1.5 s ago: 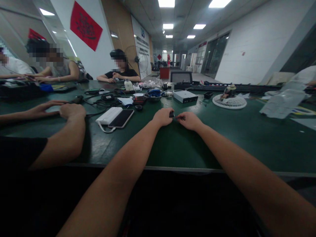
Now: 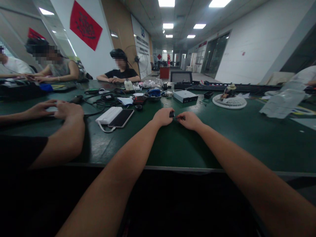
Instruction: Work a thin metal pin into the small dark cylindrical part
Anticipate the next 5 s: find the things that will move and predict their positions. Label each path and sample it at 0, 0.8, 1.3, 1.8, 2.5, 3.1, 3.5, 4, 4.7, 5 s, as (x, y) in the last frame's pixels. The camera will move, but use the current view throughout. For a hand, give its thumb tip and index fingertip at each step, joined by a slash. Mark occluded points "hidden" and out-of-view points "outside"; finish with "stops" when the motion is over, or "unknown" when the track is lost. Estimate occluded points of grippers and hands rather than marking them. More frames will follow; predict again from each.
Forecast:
thin metal pin tool: (178, 118) (178, 119) (178, 119) (179, 114) (179, 114) (179, 115) (180, 114) (179, 114) (176, 110) (176, 118)
left hand: (171, 118)/(174, 112) (171, 118)/(174, 112) (171, 118)/(174, 112) (171, 116)/(173, 111) (169, 116)/(172, 111) (169, 116)/(173, 111) (169, 116)/(174, 112) (170, 116)/(175, 113) (167, 113)/(169, 107) (168, 114)/(169, 108)

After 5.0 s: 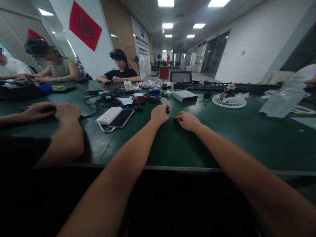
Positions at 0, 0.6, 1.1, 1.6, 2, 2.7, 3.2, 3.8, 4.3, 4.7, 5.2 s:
small dark cylindrical part: (168, 111) (168, 111) (169, 112) (170, 113) (170, 112) (173, 115) stops
thin metal pin tool: (175, 118) (177, 116) (178, 112) (178, 113) (178, 111) (177, 113) stops
left hand: (167, 114)/(169, 108) (168, 114)/(169, 108) (168, 115)/(171, 110) (170, 115)/(172, 110) (169, 115)/(172, 109) (174, 118)/(177, 115) stops
right hand: (178, 120)/(175, 120) (179, 118)/(180, 117) (179, 116)/(178, 113) (179, 116)/(177, 114) (179, 115)/(177, 114) (177, 117)/(175, 115) (177, 116)/(175, 114) (178, 116)/(175, 115) (178, 117)/(175, 116) (177, 118)/(175, 116) (178, 119)/(175, 119)

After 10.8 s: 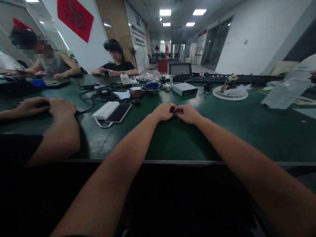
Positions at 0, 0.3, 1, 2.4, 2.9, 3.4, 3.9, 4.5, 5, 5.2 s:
thin metal pin tool: (176, 107) (175, 107) (177, 108) (177, 107) (177, 106) (179, 101) (179, 103) (178, 104) (178, 106) (178, 107)
right hand: (176, 114)/(173, 113) (176, 114)/(174, 113) (176, 114)/(174, 113) (178, 113)/(174, 113) (175, 108)/(176, 111) (178, 105)/(178, 109) (178, 105)/(179, 110) (178, 106)/(178, 110) (177, 108)/(179, 112) (177, 109)/(178, 113)

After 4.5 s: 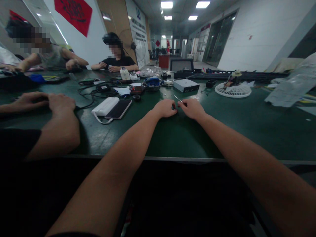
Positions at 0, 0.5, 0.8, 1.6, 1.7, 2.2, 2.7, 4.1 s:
left hand: (177, 111)/(174, 108) (176, 109)/(175, 108) (176, 109)/(175, 108) (176, 110)/(175, 109) (176, 109)/(175, 109) (175, 109)/(172, 109) (178, 104)/(179, 103) (174, 109)/(178, 101)

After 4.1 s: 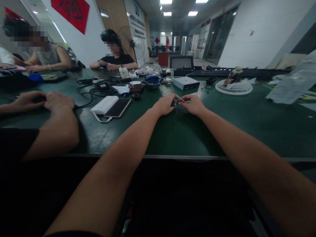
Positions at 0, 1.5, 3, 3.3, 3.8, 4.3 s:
left hand: (174, 107)/(178, 99) (176, 104)/(179, 90) (177, 105)/(182, 92) (176, 105)/(181, 93) (176, 105)/(177, 98) (171, 103)/(172, 97)

